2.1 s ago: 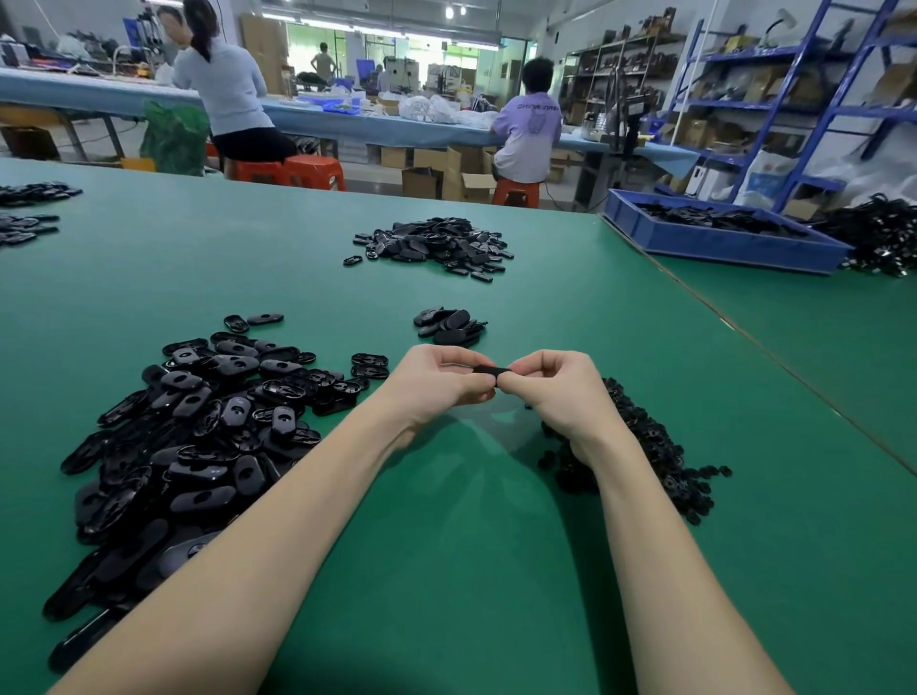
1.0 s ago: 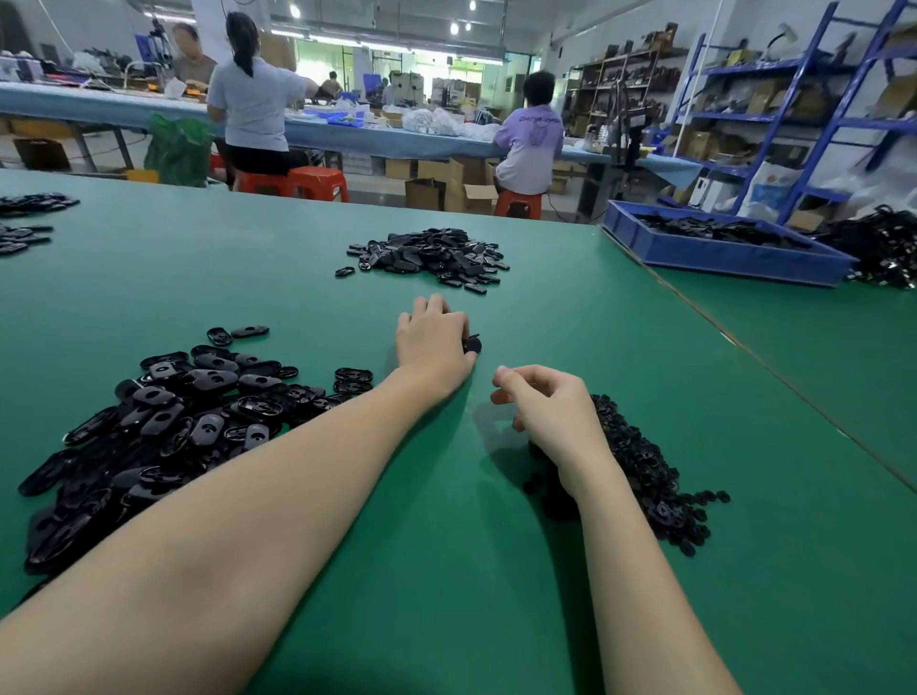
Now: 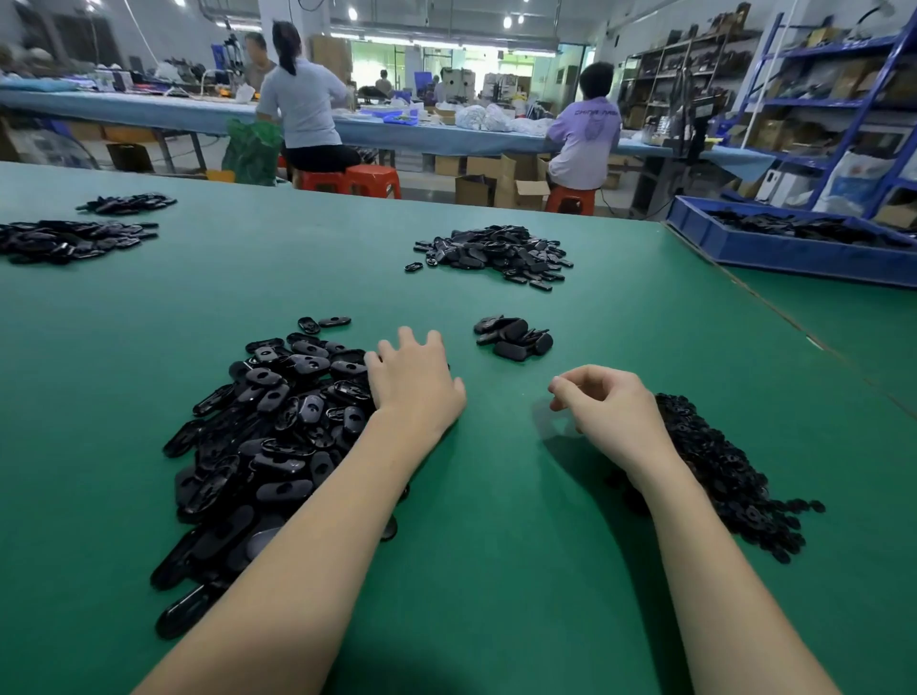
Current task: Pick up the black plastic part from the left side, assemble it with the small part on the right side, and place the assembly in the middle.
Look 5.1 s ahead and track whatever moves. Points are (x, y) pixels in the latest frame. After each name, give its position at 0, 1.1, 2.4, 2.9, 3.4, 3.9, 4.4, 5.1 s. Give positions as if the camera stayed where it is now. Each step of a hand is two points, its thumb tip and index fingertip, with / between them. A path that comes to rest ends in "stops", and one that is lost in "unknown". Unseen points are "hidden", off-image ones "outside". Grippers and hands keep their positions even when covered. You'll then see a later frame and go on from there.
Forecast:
left hand: (458, 373)/(432, 350) (538, 386)/(535, 370) (553, 383)/(543, 349) (542, 362)/(551, 353) (549, 364)/(556, 357) (549, 372)/(552, 358) (548, 384)/(546, 367) (552, 385)/(547, 369)
right hand: (555, 377)/(550, 394) (621, 387)/(614, 396) (572, 372)/(573, 367) (561, 371)/(568, 374) (560, 368)/(568, 371) (557, 364)/(567, 376) (557, 379)/(565, 382) (559, 382)/(570, 384)

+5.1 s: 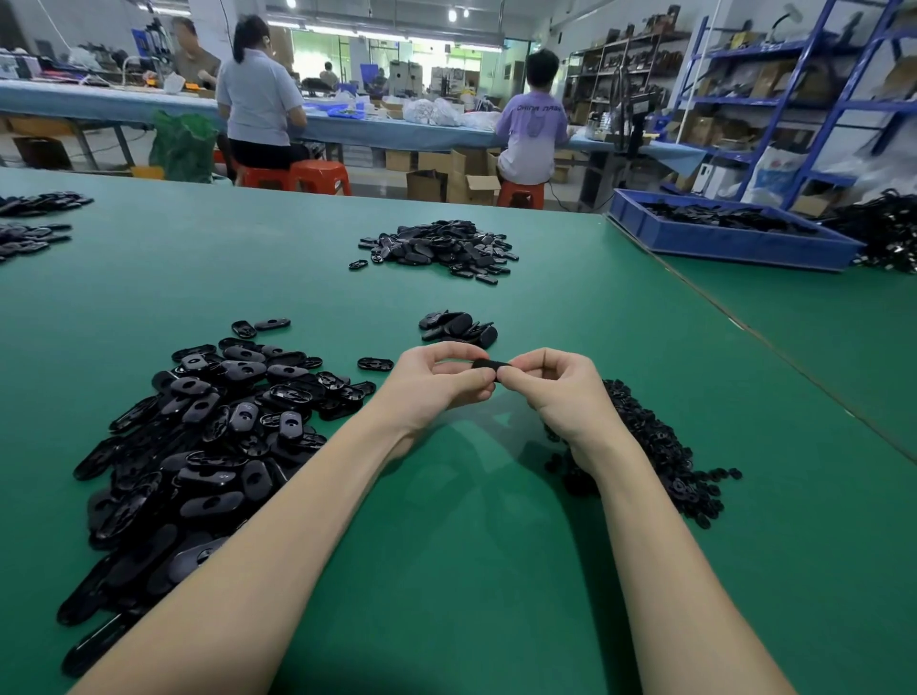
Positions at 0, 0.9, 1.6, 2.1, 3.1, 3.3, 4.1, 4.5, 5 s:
black oval plastic part: (490, 365) (487, 372) (466, 316) hidden hidden hidden hidden hidden hidden
black oval plastic part: hidden hidden hidden hidden hidden hidden hidden (315, 356) (462, 357)
left hand: (491, 377)/(487, 361) (481, 382)/(482, 368) (467, 311)/(456, 305) (466, 343)/(458, 330) (271, 369)/(287, 352) (271, 366)/(296, 350) (292, 368)/(300, 356) (300, 363)/(312, 355) (445, 356)/(452, 346)
right hand: (499, 373)/(509, 375) (497, 372)/(506, 375) (494, 377)/(490, 372) (487, 381)/(482, 378) (415, 410)/(415, 411) (415, 411)/(415, 413) (416, 413)/(416, 415) (416, 412)/(416, 418) (487, 384)/(483, 391)

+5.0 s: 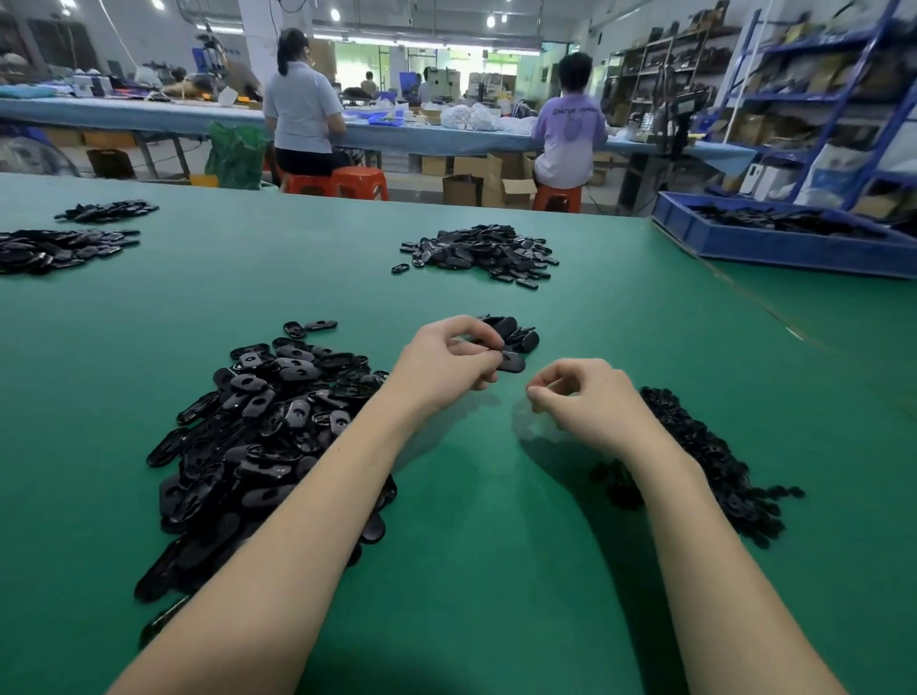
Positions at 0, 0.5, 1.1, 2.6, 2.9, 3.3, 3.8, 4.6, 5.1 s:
black oval plastic part: (509, 361) (547, 401) (548, 393) (548, 382) (543, 379) (536, 380) (532, 381) (529, 382) (537, 354)
left hand: (492, 360)/(499, 350) (526, 412)/(540, 394) (529, 406)/(539, 387) (539, 399)/(546, 374) (542, 394)/(541, 375) (536, 394)/(534, 379) (531, 393)/(528, 379) (521, 392)/(530, 378) (526, 348)/(522, 337)
right hand: (533, 389)/(529, 396) (592, 428)/(589, 426) (569, 381)/(568, 380) (552, 388)/(561, 379) (539, 392)/(556, 386) (546, 391)/(550, 394) (541, 390)/(549, 392) (545, 376)/(552, 378) (559, 376)/(558, 384)

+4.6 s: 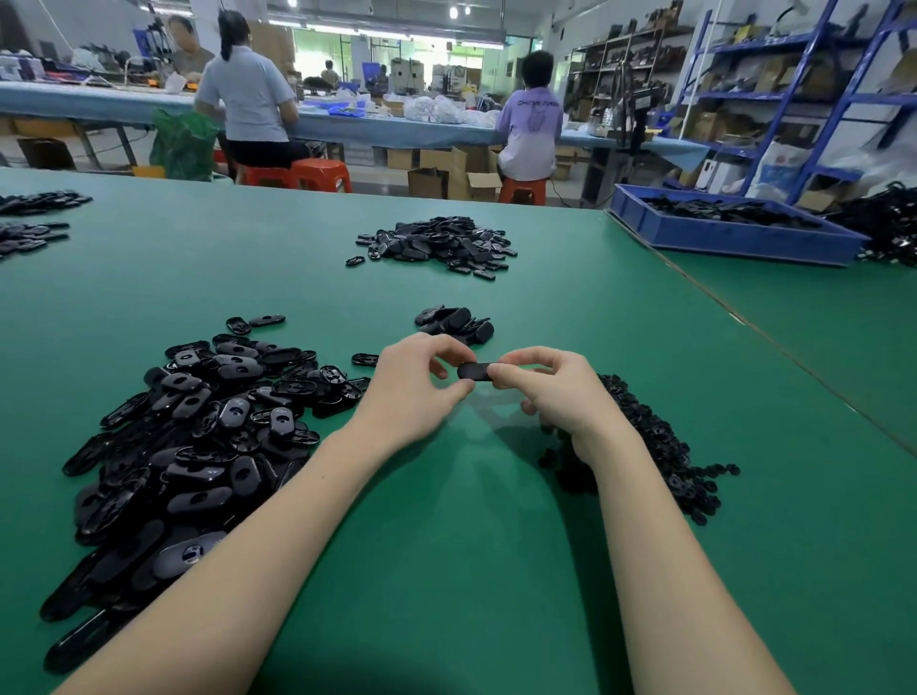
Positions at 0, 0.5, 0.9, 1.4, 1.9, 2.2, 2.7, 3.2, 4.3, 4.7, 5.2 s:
black oval plastic part: (476, 371) (488, 344) stops
black oval plastic part: (367, 360) (367, 360) (367, 360) (410, 369) (458, 380) (489, 387) (489, 383) (489, 373) (487, 376) (478, 366) (469, 372)
small black round insert: hidden hidden hidden hidden hidden hidden (540, 401) (504, 370) hidden hidden hidden
left hand: (469, 382)/(478, 367) (477, 338)/(474, 328) (468, 362)/(460, 347) (395, 365)/(396, 343) (443, 345)/(459, 342) (476, 381)/(486, 371) (471, 394)/(478, 373) (477, 388)/(479, 366) (477, 383)/(473, 367) (477, 379)/(474, 363) (466, 387)/(468, 373)
right hand: (492, 365)/(499, 367) (506, 365)/(506, 372) (494, 373)/(492, 380) (471, 392)/(470, 399) (502, 377)/(495, 384) (558, 383)/(537, 384) (555, 410)/(540, 405) (500, 380)/(509, 373) (492, 374)/(505, 368) (476, 372)/(491, 375) (475, 378)/(484, 377)

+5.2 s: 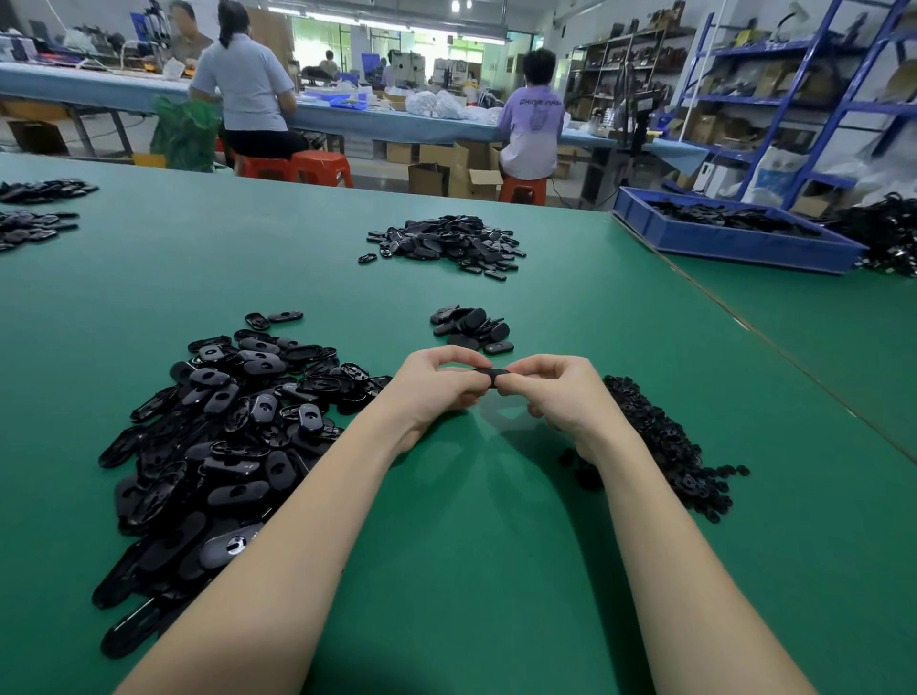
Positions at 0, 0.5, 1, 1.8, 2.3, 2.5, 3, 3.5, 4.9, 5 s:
black oval plastic part: (493, 373) (492, 375) (494, 369) (481, 341) hidden hidden hidden hidden hidden hidden
black oval plastic part: hidden hidden hidden hidden hidden hidden (358, 372) hidden (495, 386) (495, 385)
left hand: (487, 388)/(490, 374) (490, 389)/(489, 377) (483, 378)/(493, 364) (486, 344)/(483, 331) (449, 368)/(451, 362) (402, 355)/(397, 347) (367, 368)/(353, 347) (448, 344)/(447, 348) (482, 378)/(490, 378) (483, 375)/(489, 377)
right hand: (496, 379)/(504, 378) (495, 383)/(509, 384) (505, 372)/(511, 368) (506, 377)/(504, 379) (474, 395)/(486, 393) (476, 397)/(486, 393) (475, 396)/(483, 393) (474, 396)/(480, 397) (534, 393)/(528, 391) (528, 382)/(525, 380)

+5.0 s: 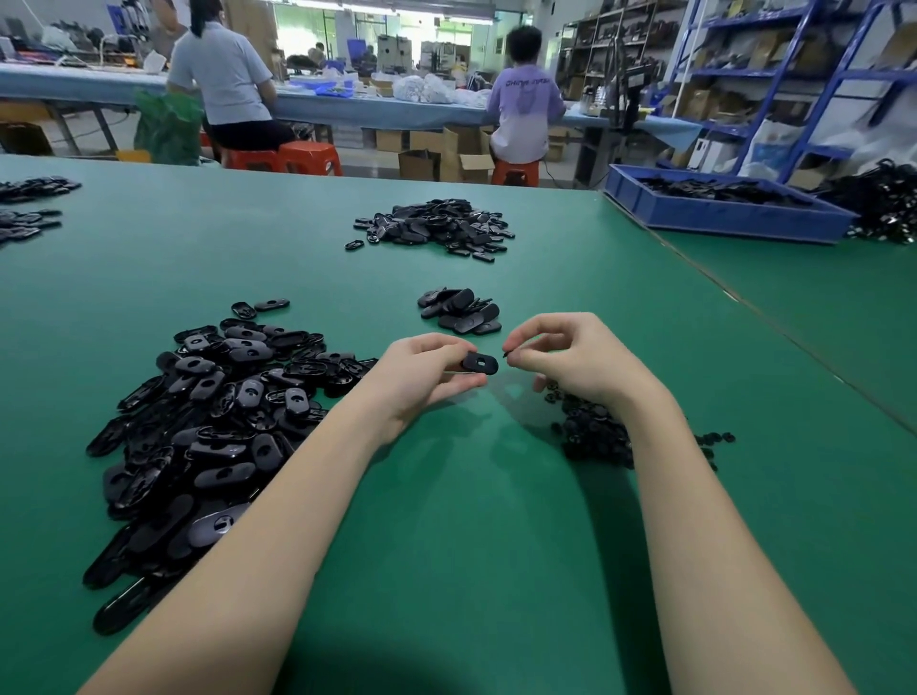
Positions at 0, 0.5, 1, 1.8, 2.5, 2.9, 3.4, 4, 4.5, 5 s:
black oval plastic part: (480, 363) (483, 357) (485, 355) (479, 362) (473, 354) (469, 351) (440, 328) (435, 317) stops
left hand: (468, 353)/(474, 355) (467, 361)/(475, 350) (478, 358)/(479, 347) (476, 369)/(481, 356) (474, 368)/(468, 357) (467, 361)/(465, 350) (421, 326)/(432, 315) (420, 300)/(419, 294) (351, 336)/(365, 334) (369, 381)/(375, 369)
right hand: (512, 358)/(509, 356) (503, 357)/(500, 353) (497, 354)/(499, 354) (483, 360)/(497, 360) (478, 361)/(492, 363) (476, 359)/(489, 361) (492, 350)/(496, 352) (476, 360)/(478, 366) (459, 380)/(464, 385) (448, 379)/(454, 388)

